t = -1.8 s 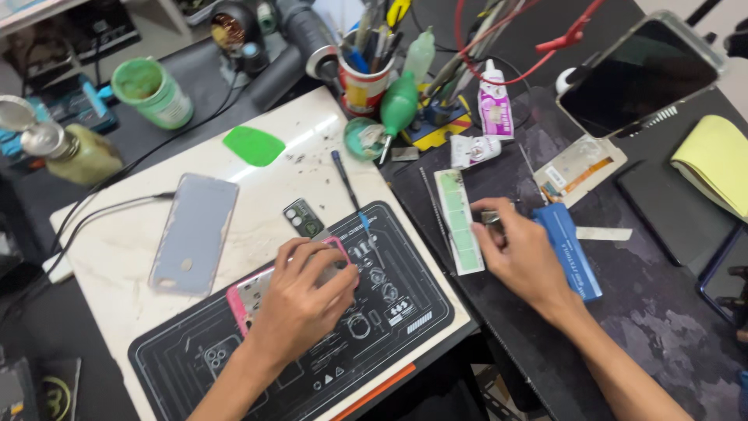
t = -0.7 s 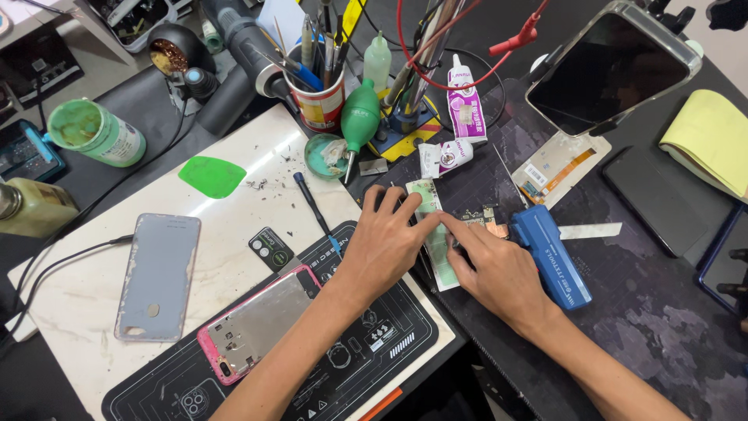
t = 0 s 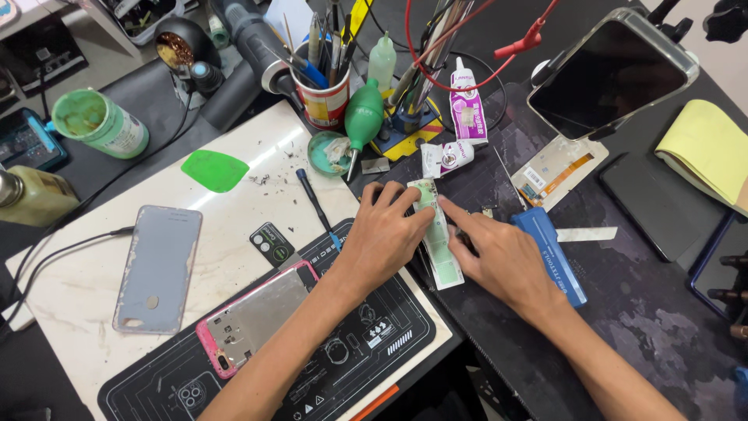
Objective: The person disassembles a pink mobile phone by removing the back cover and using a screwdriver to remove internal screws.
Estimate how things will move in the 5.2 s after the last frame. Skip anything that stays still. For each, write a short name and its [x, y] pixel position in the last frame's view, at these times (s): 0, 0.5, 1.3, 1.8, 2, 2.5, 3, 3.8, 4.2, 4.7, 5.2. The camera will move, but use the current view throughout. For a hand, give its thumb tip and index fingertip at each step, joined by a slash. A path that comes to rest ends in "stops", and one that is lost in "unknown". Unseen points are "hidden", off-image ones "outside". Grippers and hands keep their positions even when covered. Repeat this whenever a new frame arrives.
black screwdriver with silver cap: [464, 240] [465, 237] [466, 235] [466, 237] [466, 238] [463, 241] [453, 228] [285, 253] [290, 249] [286, 261] [287, 260]
left hand: [424, 228]/[428, 214] [427, 224]/[426, 211] [419, 226]/[422, 212] [420, 229]/[421, 217] [420, 230]/[420, 218] [417, 229]/[422, 207] [305, 258]/[307, 244] [290, 342]/[266, 299] [291, 349]/[269, 302] stops
right hand: [452, 241]/[444, 199] [453, 236]/[442, 194] [453, 238]/[442, 198] [453, 239]/[443, 201] [454, 241]/[443, 209] [448, 243]/[436, 209] [447, 237]/[441, 212] [295, 264]/[292, 237] [300, 260]/[297, 234] [288, 266]/[290, 254] [293, 263]/[291, 247]

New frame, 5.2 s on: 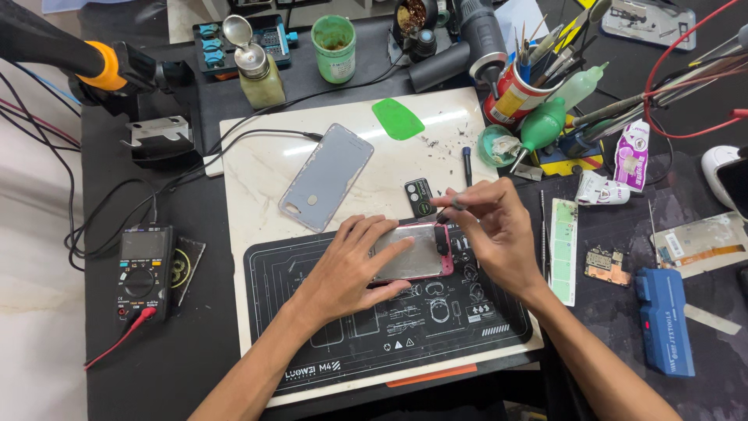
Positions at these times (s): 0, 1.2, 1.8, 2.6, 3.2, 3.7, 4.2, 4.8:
black screwdriver with silver cap: [450, 210] [451, 207] [448, 211] [446, 221] [513, 256] [609, 283] [609, 278] [606, 277]
left hand: [407, 289]/[411, 241] [407, 288]/[412, 239] [409, 291]/[413, 240] [399, 268]/[398, 237] [397, 255]/[396, 246] [551, 247]/[553, 240] [572, 236]/[571, 225] [563, 233]/[573, 222]
right hand: [452, 216]/[463, 200] [457, 219]/[462, 207] [457, 221]/[463, 210] [467, 217]/[486, 195] [508, 260]/[516, 242] [590, 271]/[609, 253] stops

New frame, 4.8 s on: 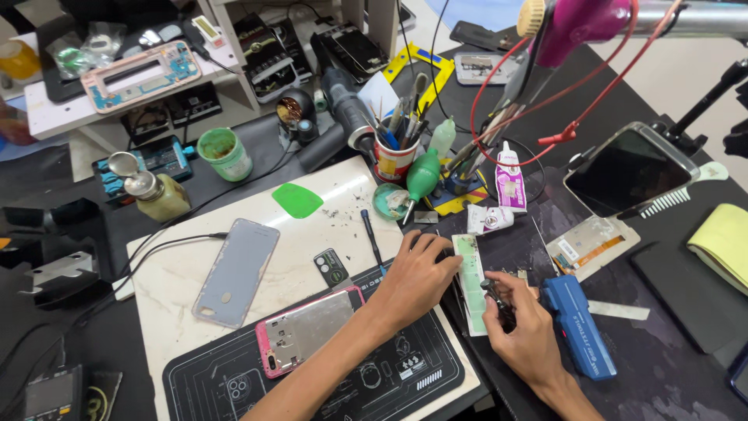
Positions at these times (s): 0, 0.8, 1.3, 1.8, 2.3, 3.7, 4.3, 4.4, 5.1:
pink phone: [312, 331] [293, 345] [268, 369] [270, 374] [276, 371] [296, 354] stops
black screwdriver with silver cap: [499, 302] [438, 293] [259, 313] [243, 332] [233, 352] [221, 341] stops
left hand: [452, 272]/[457, 260] [264, 371]/[249, 331] [265, 398]/[207, 321] [256, 391]/[194, 321] [254, 392]/[203, 321] [249, 368]/[232, 347] [248, 364]/[236, 351] [248, 366]/[236, 354] [246, 365]/[233, 348]
right hand: [487, 302]/[492, 275] [441, 299]/[436, 279] [261, 331]/[265, 285] [252, 348]/[248, 317] [237, 361]/[237, 333] [239, 346]/[227, 341] [231, 344]/[232, 327] [238, 339]/[226, 329] [230, 345]/[224, 330]

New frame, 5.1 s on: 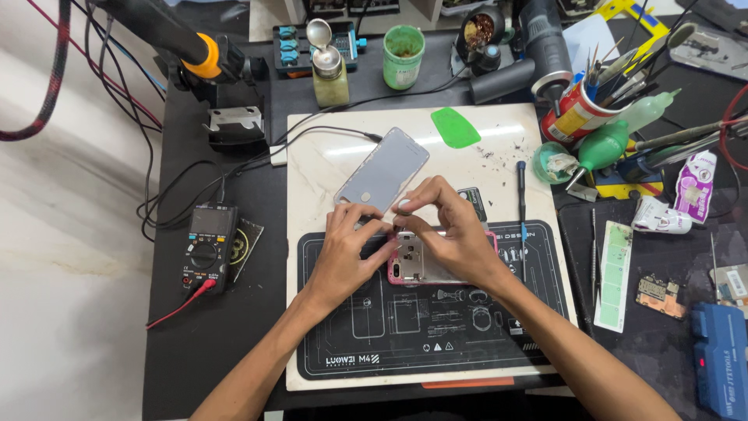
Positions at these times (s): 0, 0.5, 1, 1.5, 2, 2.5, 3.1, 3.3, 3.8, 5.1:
black screwdriver with silver cap: [400, 216] [397, 219] [394, 214] [406, 207] [494, 248] [566, 282] [564, 280] [564, 279] [563, 281] [520, 249]
left hand: [396, 248]/[390, 229] [396, 248]/[390, 230] [397, 249]/[390, 232] [391, 240]/[388, 231] [400, 232]/[391, 225] [559, 239]/[564, 231] [619, 246]/[631, 245] [602, 242]/[630, 247] [598, 242]/[623, 245] [395, 281]/[397, 229]
right hand: [400, 224]/[403, 208] [393, 233]/[401, 216] [398, 231]/[399, 209] [412, 212]/[417, 189] [546, 273]/[539, 256] [543, 298]/[547, 279] [543, 299]/[553, 283] [544, 299]/[554, 283] [543, 301]/[553, 285] [515, 262]/[511, 220]

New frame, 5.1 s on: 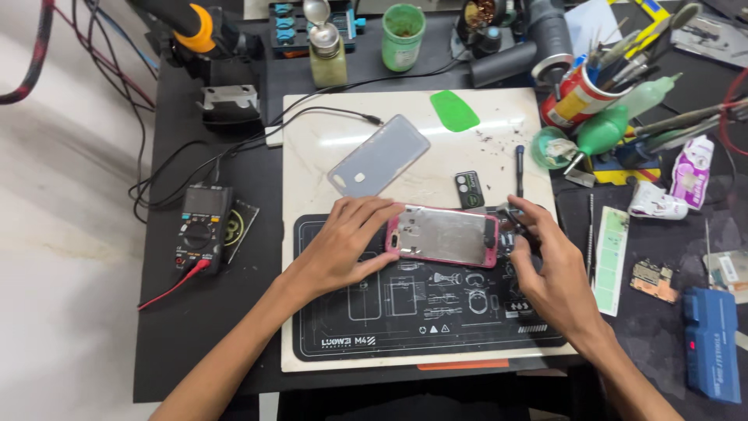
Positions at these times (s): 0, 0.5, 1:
black screwdriver with silver cap: [521, 227] [433, 199] [414, 217]
left hand: [395, 259]/[399, 207] [395, 252]/[385, 170] [393, 248]/[395, 186]
right hand: [516, 241]/[513, 198] [427, 219]/[447, 179] [409, 236]/[419, 209]

